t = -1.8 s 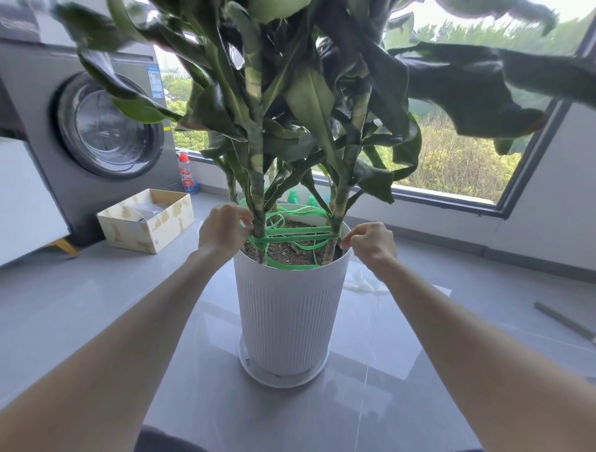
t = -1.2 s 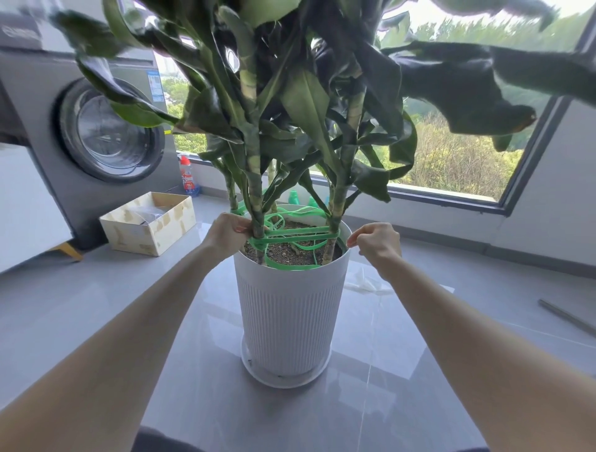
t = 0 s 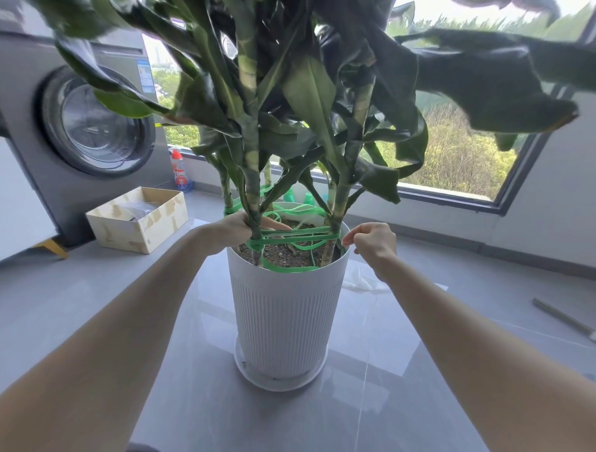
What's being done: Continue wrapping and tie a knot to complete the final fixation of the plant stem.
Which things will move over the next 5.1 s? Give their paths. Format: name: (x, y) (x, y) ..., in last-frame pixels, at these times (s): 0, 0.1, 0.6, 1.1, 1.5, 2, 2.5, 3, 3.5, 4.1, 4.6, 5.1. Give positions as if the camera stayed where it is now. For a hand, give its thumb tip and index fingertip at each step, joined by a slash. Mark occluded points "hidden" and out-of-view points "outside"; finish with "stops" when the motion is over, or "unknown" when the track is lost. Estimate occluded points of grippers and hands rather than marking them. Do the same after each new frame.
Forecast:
green plant tie ribbon: (292, 237) (292, 237) (292, 236) (292, 235) (294, 235) (294, 235) (294, 235) (292, 236) (290, 236) (292, 236) (309, 234) (312, 234)
left hand: (248, 235)/(282, 217) (247, 235)/(283, 220) (245, 235)/(279, 224) (247, 239)/(284, 222) (245, 238)/(279, 224) (240, 238)/(272, 227) (239, 238)/(268, 228) (230, 232)/(256, 223) (220, 234)/(246, 220) (255, 228)/(250, 233) (299, 236)/(299, 233) (295, 239)/(299, 245)
right hand: (360, 241)/(343, 243) (360, 241)/(343, 243) (332, 255)/(334, 238) (346, 222)/(341, 219) (350, 231)/(347, 230) (349, 222)/(343, 227) (353, 228)/(348, 233) (355, 244)/(351, 259) (337, 235)/(333, 250) (337, 230)/(332, 226) (333, 232)/(329, 226) (332, 233)/(328, 227)

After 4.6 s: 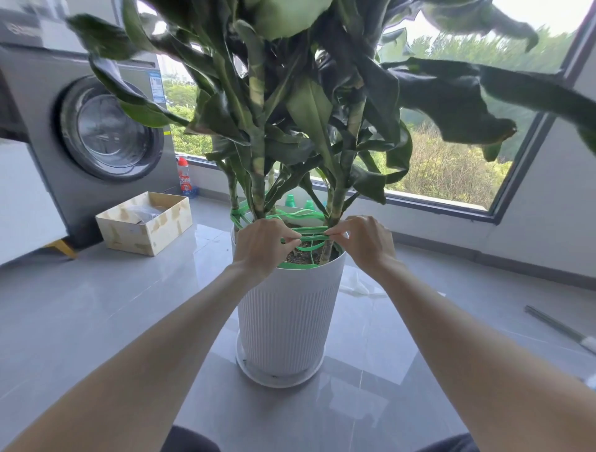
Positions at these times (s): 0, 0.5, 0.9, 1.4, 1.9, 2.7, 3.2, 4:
green plant tie ribbon: (309, 234) (311, 234) (309, 234) (294, 234) (281, 235) (306, 228) stops
left hand: (300, 236)/(300, 233) (296, 238)/(300, 244) (291, 237)/(294, 245) (278, 233)/(277, 235) (257, 238)/(256, 241) (262, 262)/(254, 264) (265, 258)/(238, 247) (260, 244)/(264, 245)
right hand: (330, 233)/(327, 227) (330, 233)/(326, 228) (328, 228)/(332, 240) (309, 233)/(319, 245) (303, 233)/(312, 249) (332, 258)/(325, 256) (319, 272)/(330, 266) (301, 271)/(324, 274)

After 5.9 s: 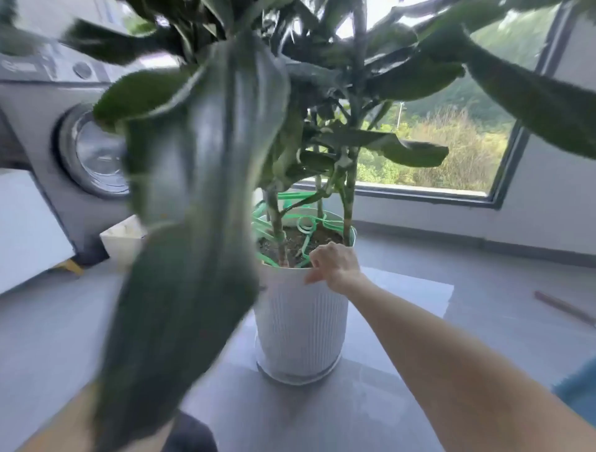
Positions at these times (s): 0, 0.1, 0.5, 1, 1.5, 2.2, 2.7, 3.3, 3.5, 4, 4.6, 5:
green plant tie ribbon: (298, 226) (298, 226) (298, 226) (298, 226) (298, 226) (280, 265) (266, 254) (255, 268) (262, 279) (259, 289) (265, 264) (274, 255)
right hand: (309, 273)/(320, 267) (306, 276)/(318, 266) (306, 276)/(324, 276) (304, 273)/(322, 277) (277, 271)/(298, 278) (295, 262)/(292, 262) (281, 263)/(277, 258) (271, 289)/(272, 298) (303, 302)/(314, 318) (271, 297)/(281, 310) (287, 248)/(283, 270) (280, 257)/(272, 268)

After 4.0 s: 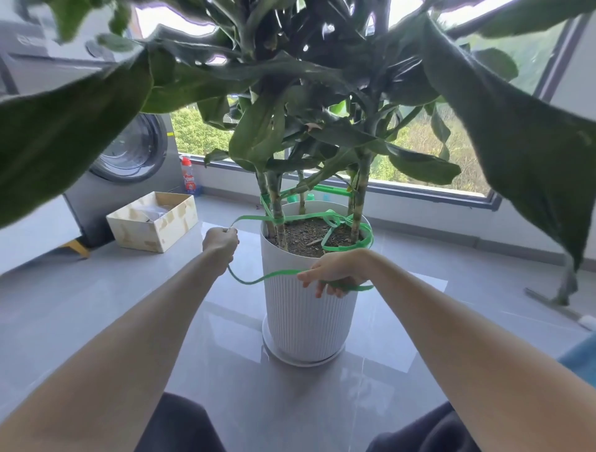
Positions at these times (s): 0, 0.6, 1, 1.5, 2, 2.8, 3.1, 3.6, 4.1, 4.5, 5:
green plant tie ribbon: (279, 273) (287, 250) (294, 242) (278, 243) (284, 234) (287, 241) (282, 240) (278, 233) (279, 228) (275, 227) (273, 228)
left hand: (230, 231)/(237, 238) (241, 233)/(241, 225) (286, 242)/(293, 247) (222, 235)/(217, 236) (254, 235)/(271, 237) (277, 232)/(281, 238) (258, 231)/(257, 232) (255, 226)/(254, 226) (274, 234)/(270, 240) (267, 234)/(266, 236) (268, 234)/(266, 236)
right hand: (298, 279)/(306, 292) (313, 235)/(311, 254) (309, 242)/(302, 252) (317, 240)/(318, 257) (305, 233)/(304, 246) (297, 234)/(299, 243) (304, 239)/(304, 247) (294, 226)/(292, 226) (285, 224)/(287, 217) stops

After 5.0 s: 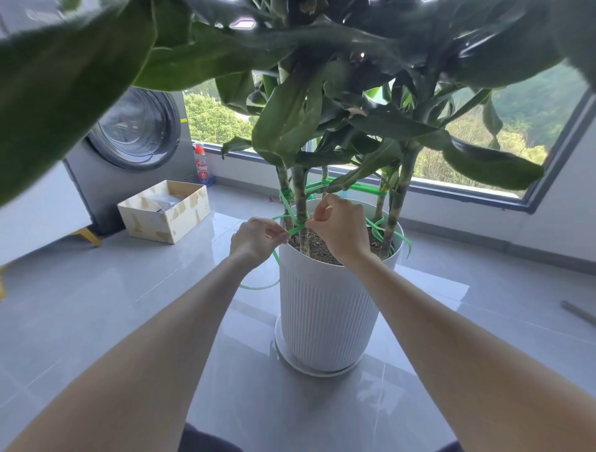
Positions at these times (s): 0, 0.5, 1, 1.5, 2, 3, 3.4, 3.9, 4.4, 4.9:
green plant tie ribbon: (296, 229) (298, 225) (301, 223) (299, 223) (301, 227) (301, 226) (301, 226) (302, 225) (305, 226) (307, 223)
left hand: (290, 235)/(287, 238) (293, 228)/(288, 229) (303, 227)/(296, 224) (296, 229)/(292, 225) (288, 243)/(286, 236) (294, 215)/(286, 215) (305, 221)/(297, 221) (300, 228)/(298, 221) (306, 230)/(303, 221) (304, 229)/(304, 219)
right hand: (308, 221)/(314, 218) (303, 218)/(321, 214) (305, 219)/(327, 214) (331, 212)/(343, 219) (311, 230)/(314, 221) (305, 228)/(311, 224) (301, 227)/(309, 227) (304, 228)/(310, 227) (314, 230)/(318, 227) (319, 227)/(306, 217)

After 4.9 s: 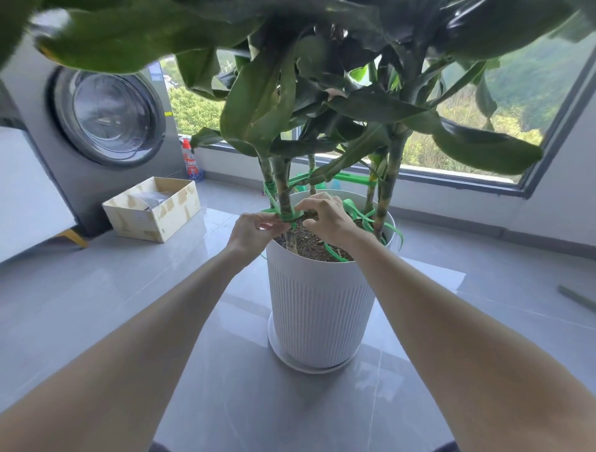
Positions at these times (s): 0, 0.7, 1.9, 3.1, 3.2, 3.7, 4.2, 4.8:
green plant tie ribbon: (292, 217) (297, 218) (295, 222) (295, 228) stops
right hand: (305, 221)/(291, 211) (312, 216)/(310, 221) (311, 223)/(308, 218) (312, 231)/(303, 225) (311, 233)/(301, 226) (312, 237)/(297, 223) stops

